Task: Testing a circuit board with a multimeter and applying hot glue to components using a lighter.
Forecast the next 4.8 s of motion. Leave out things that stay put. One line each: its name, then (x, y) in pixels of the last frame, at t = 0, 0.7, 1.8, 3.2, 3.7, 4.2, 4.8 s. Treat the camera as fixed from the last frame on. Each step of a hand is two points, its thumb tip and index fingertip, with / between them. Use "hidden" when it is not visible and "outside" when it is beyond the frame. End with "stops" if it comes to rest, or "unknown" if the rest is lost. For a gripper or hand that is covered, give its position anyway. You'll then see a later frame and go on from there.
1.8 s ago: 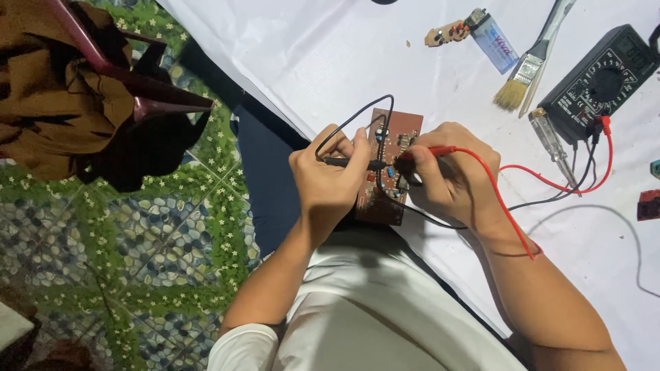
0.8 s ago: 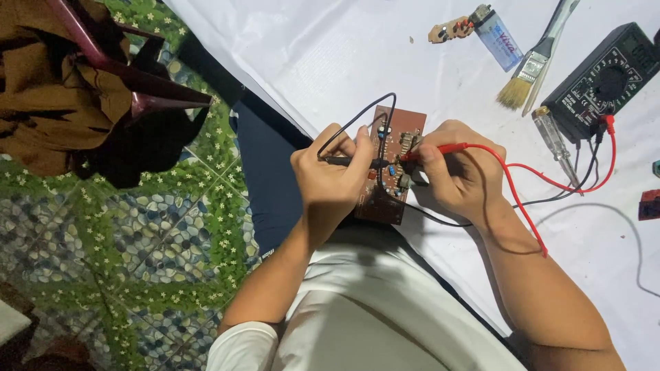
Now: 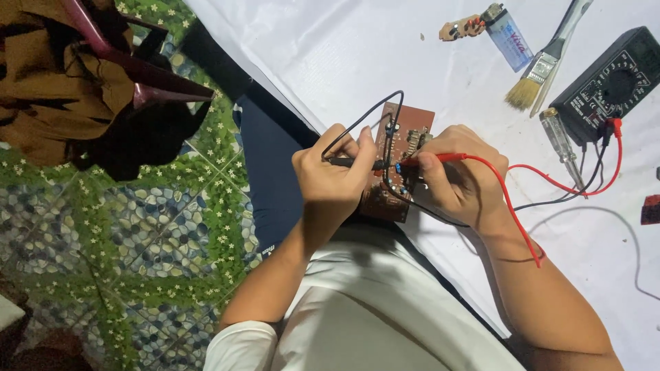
rectangular circuit board: (396, 162) (396, 162) (396, 162) (400, 159) (408, 154) (409, 155) (457, 119)
black multimeter probe: (359, 163) (357, 163) (352, 173) (329, 182) (324, 192) (321, 195) (317, 195)
red multimeter probe: (434, 158) (435, 156) (427, 164) (462, 110) (483, 101) (474, 110) (565, 103)
left hand: (367, 129)/(356, 171) (366, 133)/(354, 178) (357, 137)/(346, 181) (333, 151)/(329, 180) (330, 164)/(322, 196) (328, 168)/(315, 200) (319, 165)/(310, 200)
right hand: (424, 150)/(415, 159) (424, 154)/(416, 159) (413, 156)/(408, 166) (431, 155)/(429, 131) (433, 134)/(454, 130) (434, 139)/(453, 137) (491, 120)/(529, 129)

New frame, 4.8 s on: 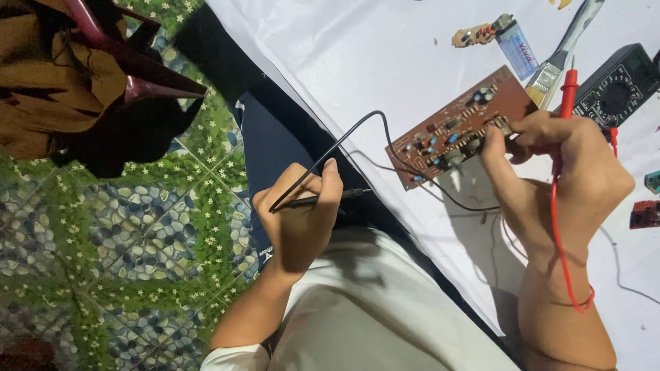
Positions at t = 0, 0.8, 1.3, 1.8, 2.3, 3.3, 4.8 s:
rectangular circuit board: (461, 128) (445, 141) (435, 117) (430, 114) (435, 107) (414, 133) (417, 109)
black multimeter probe: (327, 199) (281, 242) (288, 227) (291, 223) (290, 225) (307, 197) (323, 199)
red multimeter probe: (565, 115) (549, 110) (531, 110) (542, 106) (542, 105) (515, 113) (536, 132)
left hand: (329, 169)/(320, 203) (267, 207)/(260, 243) (274, 192)/(267, 230) (276, 192)/(268, 229) (278, 193)/(268, 229) (305, 166)/(300, 194) (326, 166)/(324, 194)
right hand: (494, 130)/(531, 139) (501, 123)/(530, 127) (485, 141)/(512, 132) (488, 130)/(522, 134) (497, 115)/(522, 121) (462, 159)/(487, 133) (501, 159)/(504, 145)

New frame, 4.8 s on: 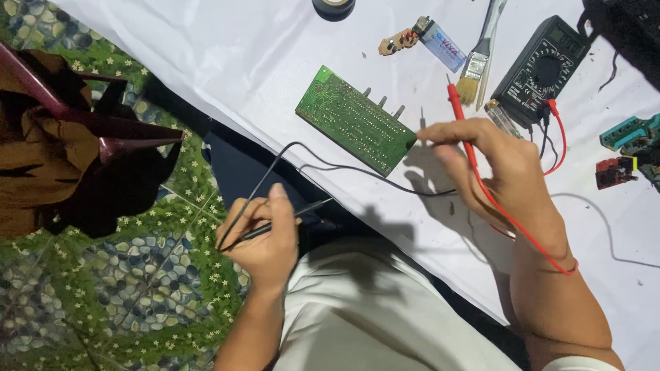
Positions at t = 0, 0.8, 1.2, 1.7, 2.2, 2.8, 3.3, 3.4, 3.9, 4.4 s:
black multimeter probe: (280, 222) (340, 184) (342, 185) (346, 185) (345, 184) (344, 184) (342, 181) (342, 181) (343, 180) (333, 178)
red multimeter probe: (462, 122) (428, 188) (432, 183) (429, 185) (429, 185) (427, 185) (425, 183) stops
left hand: (278, 190)/(281, 216) (335, 150)/(335, 190) (339, 150)/(337, 191) (346, 152)/(341, 192) (345, 149)/(341, 190) (346, 149)/(343, 186) (344, 149)/(340, 183) (344, 149)/(341, 182) (343, 148)/(341, 183) (331, 142)/(330, 184)
right hand: (438, 152)/(436, 139) (424, 188)/(414, 183) (431, 186)/(417, 181) (429, 187)/(419, 178) (429, 188)/(419, 180) (429, 190)/(417, 180) (424, 189)/(414, 179) (425, 189)/(414, 179) (425, 189)/(414, 179) (426, 187)/(416, 172)

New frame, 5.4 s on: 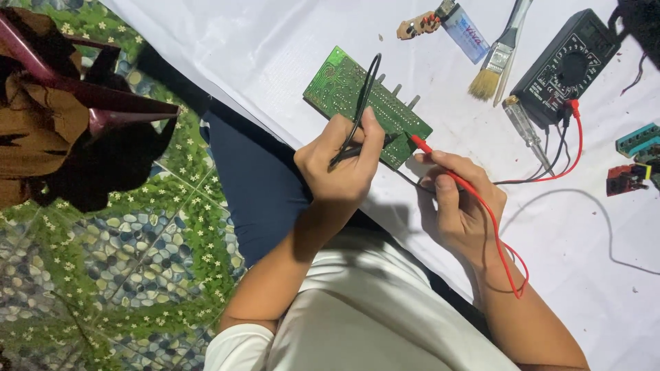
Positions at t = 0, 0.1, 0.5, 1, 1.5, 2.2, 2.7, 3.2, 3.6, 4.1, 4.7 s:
left hand: (365, 108)/(362, 156) (365, 109)/(362, 157) (363, 109)/(360, 157) (360, 108)/(357, 157) (358, 108)/(356, 157) (352, 107)/(351, 155) (353, 107)/(351, 155) (351, 106)/(350, 153) stops

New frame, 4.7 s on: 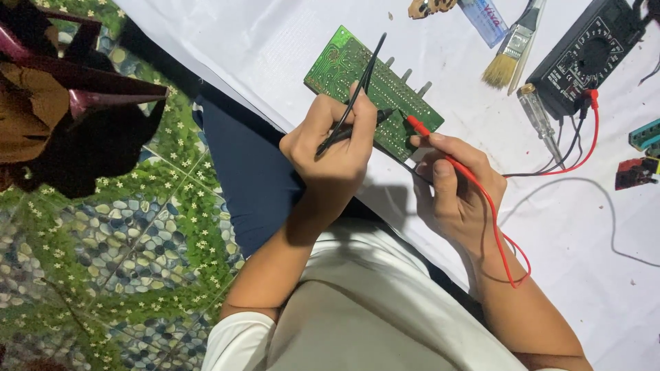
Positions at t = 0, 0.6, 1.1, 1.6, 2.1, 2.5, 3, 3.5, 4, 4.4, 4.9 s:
black multimeter probe: (360, 126) (359, 127) (356, 126) (353, 124) (353, 129) (352, 129) (352, 130) (350, 130) (348, 129) stops
left hand: (350, 85)/(350, 138) (348, 86)/(349, 142) (346, 82)/(347, 138) (344, 84)/(345, 136) (343, 89)/(343, 140) (341, 90)/(340, 142) (341, 90)/(342, 141) (338, 88)/(339, 140) (336, 87)/(339, 139) (341, 93)/(335, 127) (345, 93)/(337, 132)

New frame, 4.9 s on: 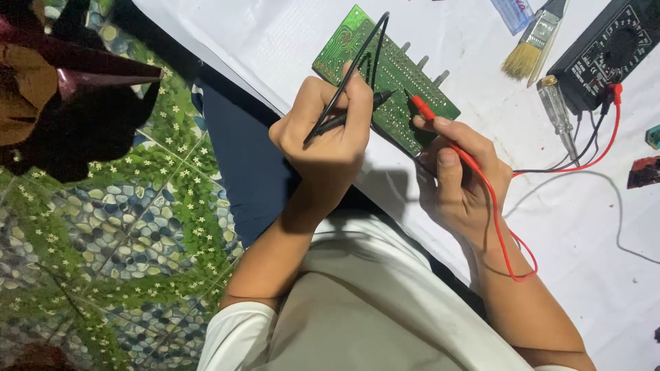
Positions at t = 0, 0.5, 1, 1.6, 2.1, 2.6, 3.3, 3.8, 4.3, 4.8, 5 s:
black multimeter probe: (355, 112) (352, 111) (352, 111) (349, 107) (348, 108) (347, 110) (357, 121) (360, 132) (365, 131) stops
red multimeter probe: (442, 131) (440, 130) (438, 129) (435, 126) (436, 127) (452, 121) (477, 131) (468, 140) (470, 143) stops
left hand: (355, 77)/(345, 118) (352, 73)/(342, 118) (352, 71)/(343, 117) (347, 66)/(340, 115) (347, 67)/(340, 115) (347, 73)/(339, 117) (357, 80)/(350, 126) (358, 85)/(357, 140) (363, 86)/(360, 141) (367, 86)/(361, 144) (370, 85)/(364, 143)
right hand: (442, 146)/(443, 121) (440, 146)/(440, 120) (438, 146)/(439, 120) (436, 144)/(436, 118) (437, 143)/(438, 117) (453, 136)/(457, 112) (479, 144)/(478, 121) (475, 150)/(463, 129) (479, 154)/(466, 135) stops

